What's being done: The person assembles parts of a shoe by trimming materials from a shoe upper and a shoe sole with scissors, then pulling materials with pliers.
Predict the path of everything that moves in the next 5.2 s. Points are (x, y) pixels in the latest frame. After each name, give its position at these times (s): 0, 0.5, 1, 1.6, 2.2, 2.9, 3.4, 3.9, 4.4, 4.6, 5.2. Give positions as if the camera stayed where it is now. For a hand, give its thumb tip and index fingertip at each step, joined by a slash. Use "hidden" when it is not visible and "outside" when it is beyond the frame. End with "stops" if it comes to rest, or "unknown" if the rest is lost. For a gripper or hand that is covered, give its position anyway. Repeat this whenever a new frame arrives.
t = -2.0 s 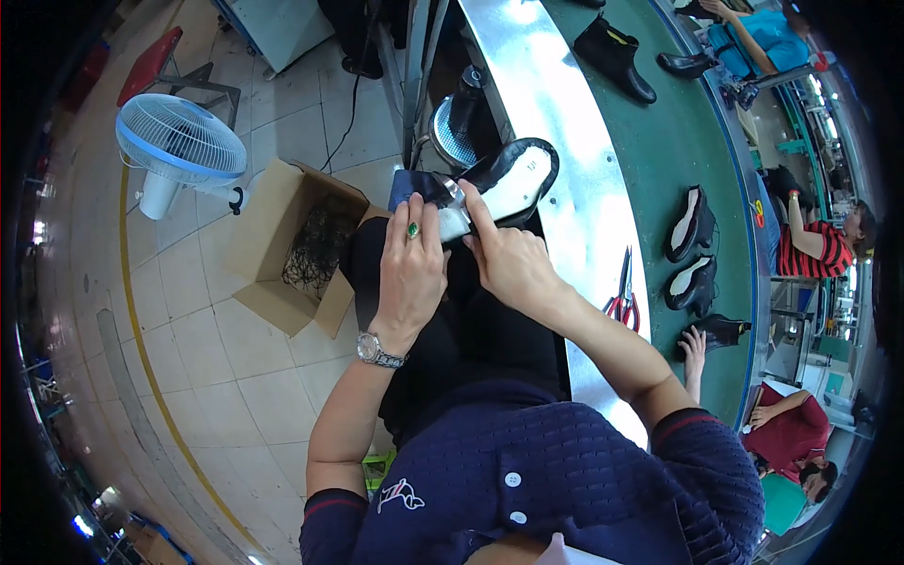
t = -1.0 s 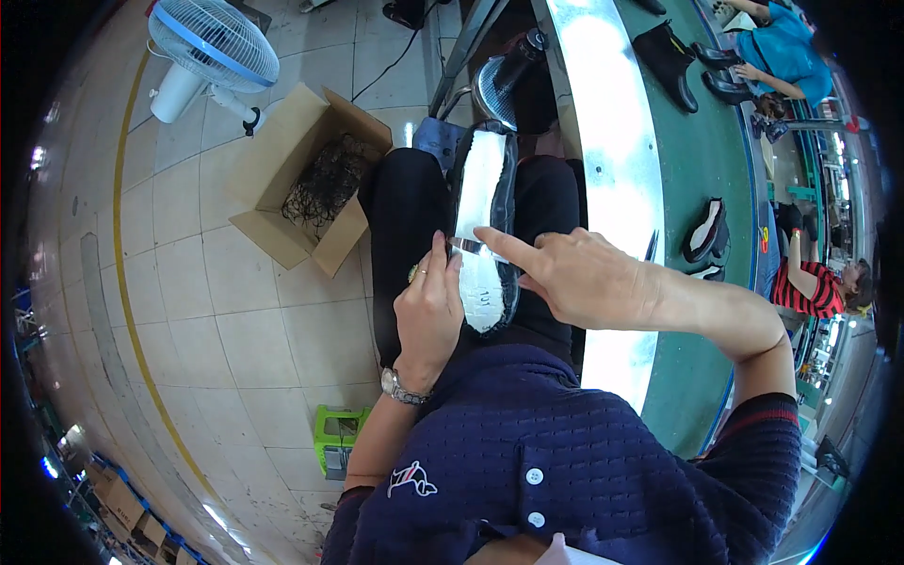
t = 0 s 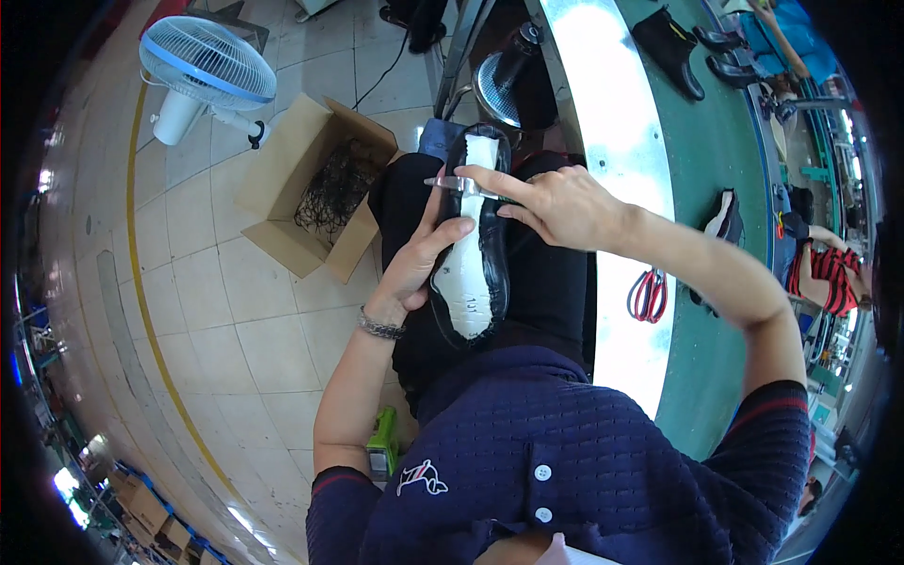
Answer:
black ankle boot with white insole: (470, 236) (476, 246) (484, 231) (484, 227) (479, 231) (480, 226) (483, 235) (478, 222) (491, 242) (517, 239) (528, 292)
green-handled lasting pliers: (480, 189) (468, 233) (499, 295) (484, 261) (484, 269) (443, 335) (438, 372) (476, 284) (587, 199) (616, 279) (580, 343)
left hand: (470, 219)/(447, 178) (475, 253)/(448, 188) (429, 245)/(451, 214) (483, 276)/(455, 216) (440, 282)/(461, 238) (481, 299)/(459, 248) (504, 323)/(500, 301) (491, 313)/(484, 276) (512, 279)/(481, 198) (521, 323)/(477, 203) (538, 262)/(511, 243)
right hand: (502, 215)/(454, 164) (501, 257)/(455, 204) (556, 289)/(475, 290) (512, 281)/(455, 236) (531, 276)/(464, 247) (525, 306)/(448, 294) (516, 355)/(448, 353) (522, 293)/(462, 254) (595, 223)/(568, 185) (616, 278)/(592, 276) (568, 328)/(576, 368)

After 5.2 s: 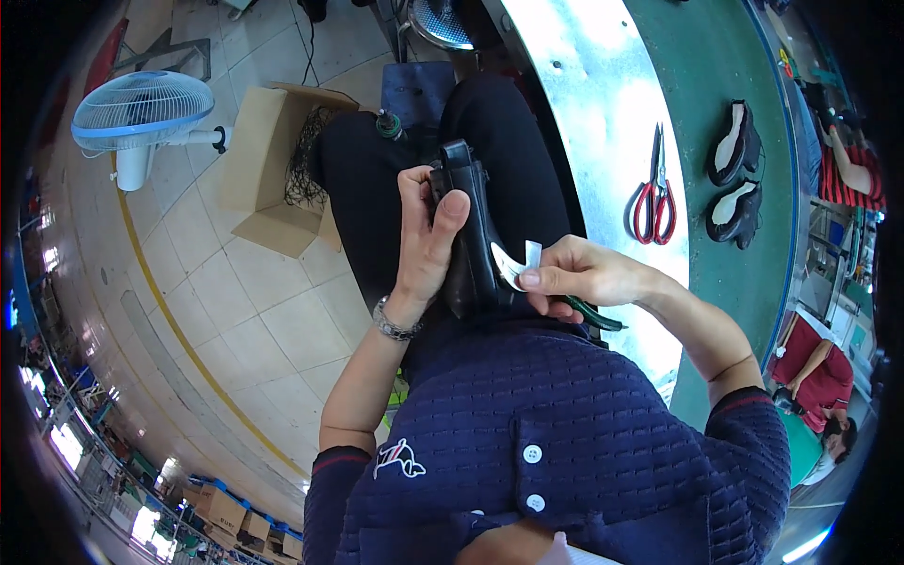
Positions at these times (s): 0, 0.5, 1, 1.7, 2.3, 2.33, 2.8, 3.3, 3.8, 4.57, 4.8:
black ankle boot with white insole: (469, 233) (462, 229) (463, 212) (501, 272) (436, 158) (448, 133) (541, 74) (585, 92) (708, 97) (716, 111) (716, 111)
black ankle boot with white insole: (734, 143) (734, 143) (734, 143) (734, 143) (734, 143) (734, 143) (734, 143) (734, 143) (734, 143) (734, 143) (759, 173)
green-handled lasting pliers: (544, 287) (522, 269) (531, 270) (622, 175) (637, 182) stops
left hand: (462, 198)/(446, 178) (444, 179)/(453, 178) (442, 159)/(451, 167) (446, 163)/(510, 160) (472, 14)/(569, 32) (482, 6)/(571, 17) (592, 106)/(528, 37) (508, 98)/(478, 64) (360, 184)/(360, 176) (342, 178)/(346, 174) (349, 176)/(353, 171)
right hand: (521, 272)/(549, 316) (499, 279)/(559, 308) (502, 261)/(553, 308) (619, 187)/(629, 185) (576, 251)/(572, 151) (582, 241)/(583, 147) (587, 196)/(606, 148) (636, 164)/(632, 150) (682, 112)/(701, 124) unknown

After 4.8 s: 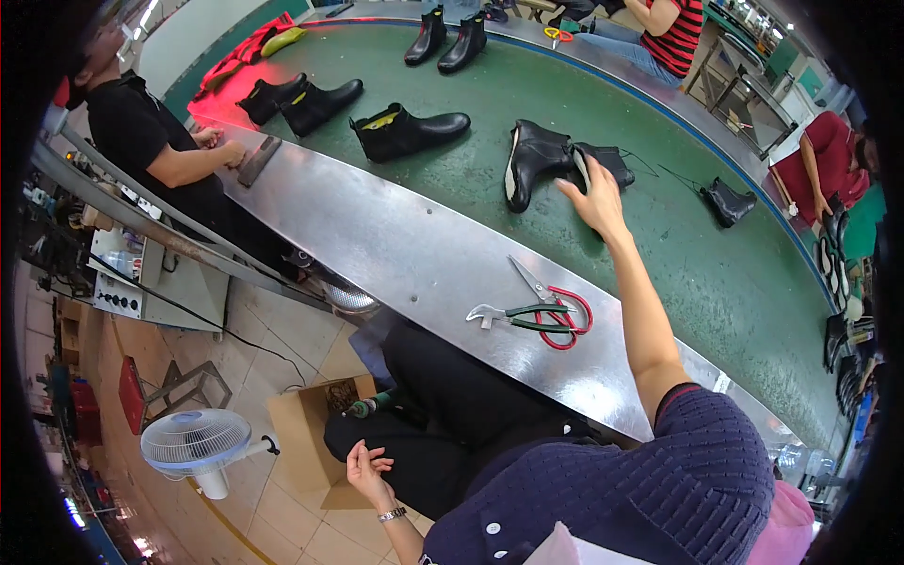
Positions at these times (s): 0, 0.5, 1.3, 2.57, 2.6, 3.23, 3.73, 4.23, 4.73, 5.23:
black ankle boot with white insole: (600, 169) (598, 177) (517, 187) (432, 259) (434, 262) (419, 320) (442, 360) (446, 378) (442, 370) (419, 312)
left hand: (357, 449)/(360, 443) (352, 446)/(356, 441) (354, 450)/(357, 445) (483, 334)/(433, 270) (484, 341)/(428, 273) (450, 349)/(389, 296) (446, 367)/(398, 319) (419, 374)/(411, 328) (448, 374)/(405, 325) (420, 339)/(399, 302)
right hand: (561, 190)/(583, 165) (627, 219)/(622, 206) (558, 250)/(558, 214) (501, 339)/(489, 284) (498, 338)/(485, 288) (478, 348)/(453, 313) (485, 352)/(455, 327) (473, 345)/(440, 305) (448, 338)/(414, 310) (496, 309)/(479, 271)

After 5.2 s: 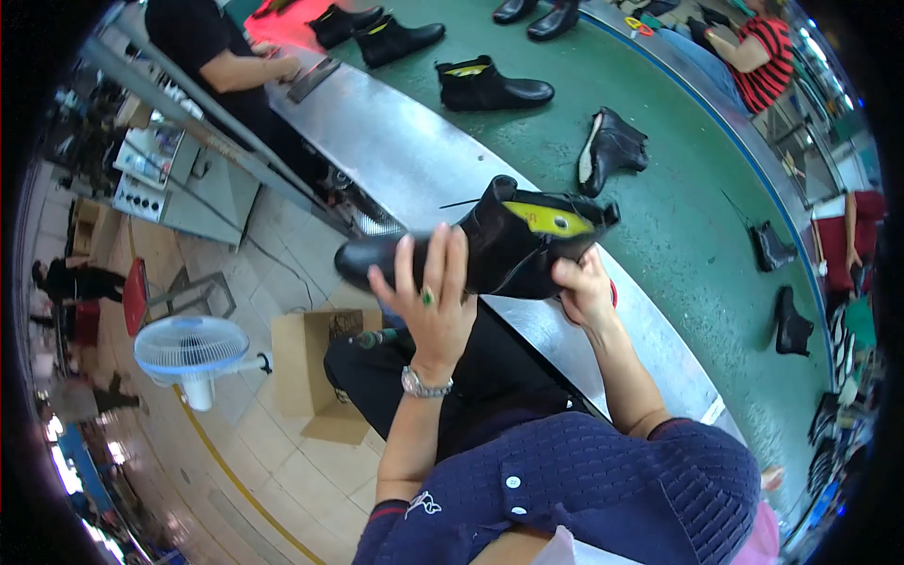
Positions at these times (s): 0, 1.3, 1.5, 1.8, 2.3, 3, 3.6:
black ankle boot with white insole: (487, 247) (615, 246) (669, 230) (692, 233) (715, 247) stops
left hand: (464, 279)/(460, 234) (539, 315)/(535, 259) (479, 314)/(473, 287) (446, 337)/(442, 318) (432, 354)/(428, 336) (378, 376)/(379, 366) (378, 374)/(380, 364)
right hand: (552, 269)/(542, 227) (670, 233)/(648, 225) (699, 268)/(682, 255) (693, 263)/(685, 260) (735, 230)/(744, 228) outside unknown

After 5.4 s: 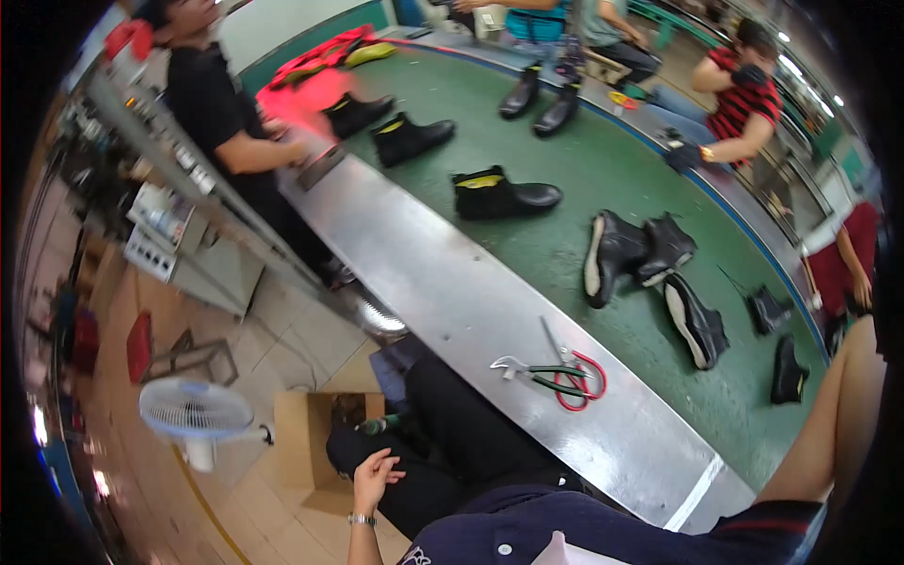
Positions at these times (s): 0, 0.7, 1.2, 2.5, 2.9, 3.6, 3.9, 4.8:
black ankle boot on yellow last: (501, 195) (501, 195) (501, 195) (489, 226) (421, 379) (371, 444) (383, 488) (401, 460)
green-handled lasting pliers: (538, 374) (538, 374) (538, 374) (538, 374) (538, 374) (538, 374) (523, 364) (372, 436)
black string: hidden hidden hidden hidden (383, 275) (376, 487) (344, 472) (367, 445)
left hand: (388, 460)/(388, 451) (402, 466)/(400, 455) outside (378, 472)/(387, 459) (440, 440)/(385, 359) (401, 491)/(376, 468) (358, 484)/(366, 473) (340, 422)/(341, 406)

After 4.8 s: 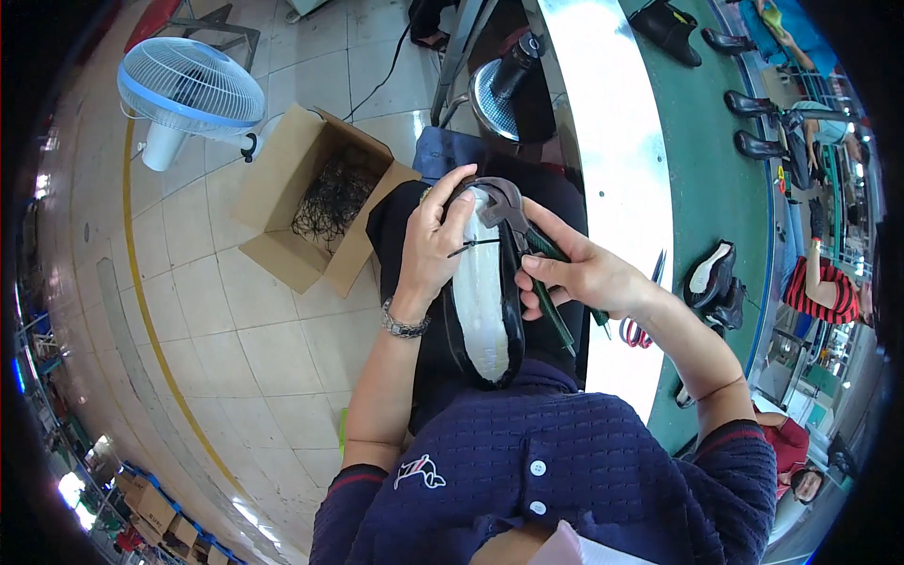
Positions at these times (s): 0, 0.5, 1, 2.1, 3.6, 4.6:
black ankle boot on yellow last: (483, 282) (486, 290) (488, 286) (461, 267) (474, 270) (473, 282)
green-handled lasting pliers: (534, 251) (526, 249) (500, 206) (608, 216) (619, 227) (619, 227)
red-handled scissors: (643, 318) (643, 318) (643, 318) (643, 318) (558, 349) (613, 321)
black string: (477, 244) (482, 254) (483, 244) (457, 226) (488, 229) (243, 211)
left hand: (468, 193)/(472, 172) (474, 205)/(475, 179) (470, 200)/(473, 170) (477, 290)/(431, 241) (463, 231)/(457, 226) (223, 207)/(187, 211)
right hand: (525, 261)/(517, 207) (533, 284)/(527, 220) (527, 246)/(510, 178) (602, 249)/(626, 225) (553, 343)/(507, 366) (599, 318)/(597, 312)

